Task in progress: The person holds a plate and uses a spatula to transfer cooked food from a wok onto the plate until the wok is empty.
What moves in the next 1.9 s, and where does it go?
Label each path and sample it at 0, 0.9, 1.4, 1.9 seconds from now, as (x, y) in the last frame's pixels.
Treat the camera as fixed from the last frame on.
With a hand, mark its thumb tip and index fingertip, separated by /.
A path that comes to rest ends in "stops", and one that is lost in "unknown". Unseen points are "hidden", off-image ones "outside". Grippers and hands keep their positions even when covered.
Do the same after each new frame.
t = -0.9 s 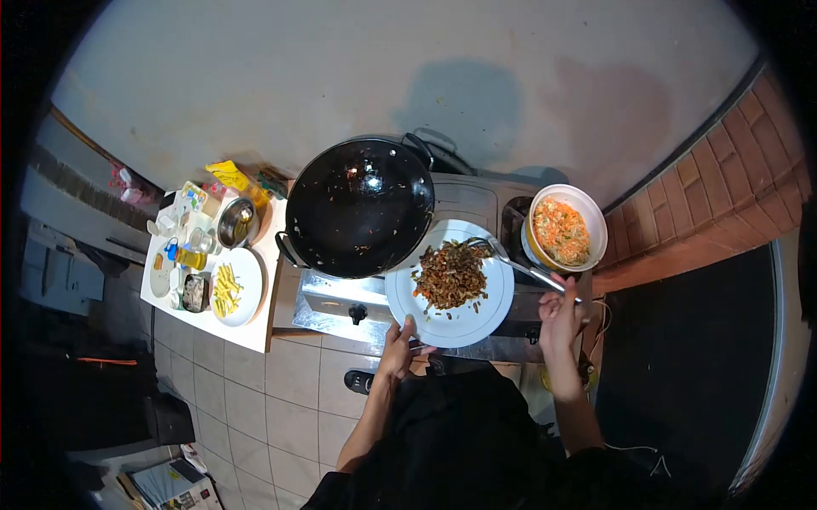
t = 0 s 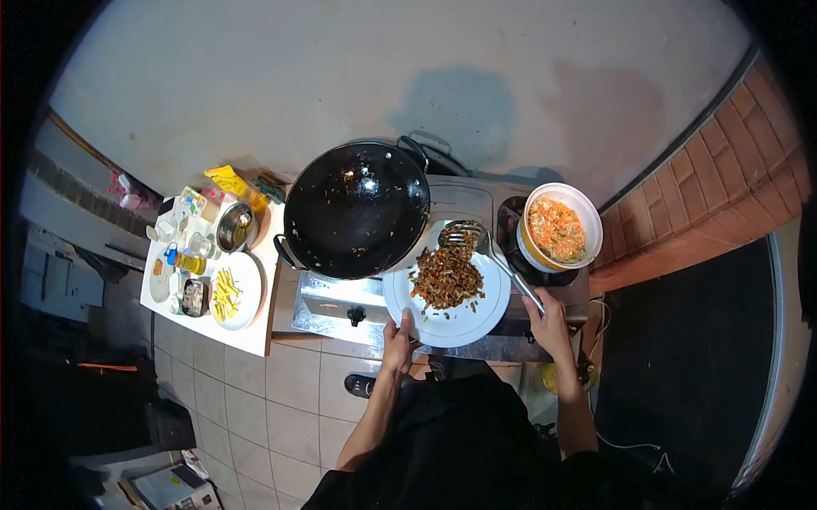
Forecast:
metal slotted spatula: (495, 261) (403, 222) (375, 218) (375, 218)
white plate of brown stir-fry: (447, 283) (445, 286) (449, 285) (447, 314)
left hand: (406, 308)/(408, 302) (407, 314)/(411, 309) (407, 306)/(407, 300) (402, 330)/(401, 320)
right hand: (526, 292)/(529, 290) (425, 215)/(432, 231) (508, 281)/(516, 287) (499, 309)/(502, 306)

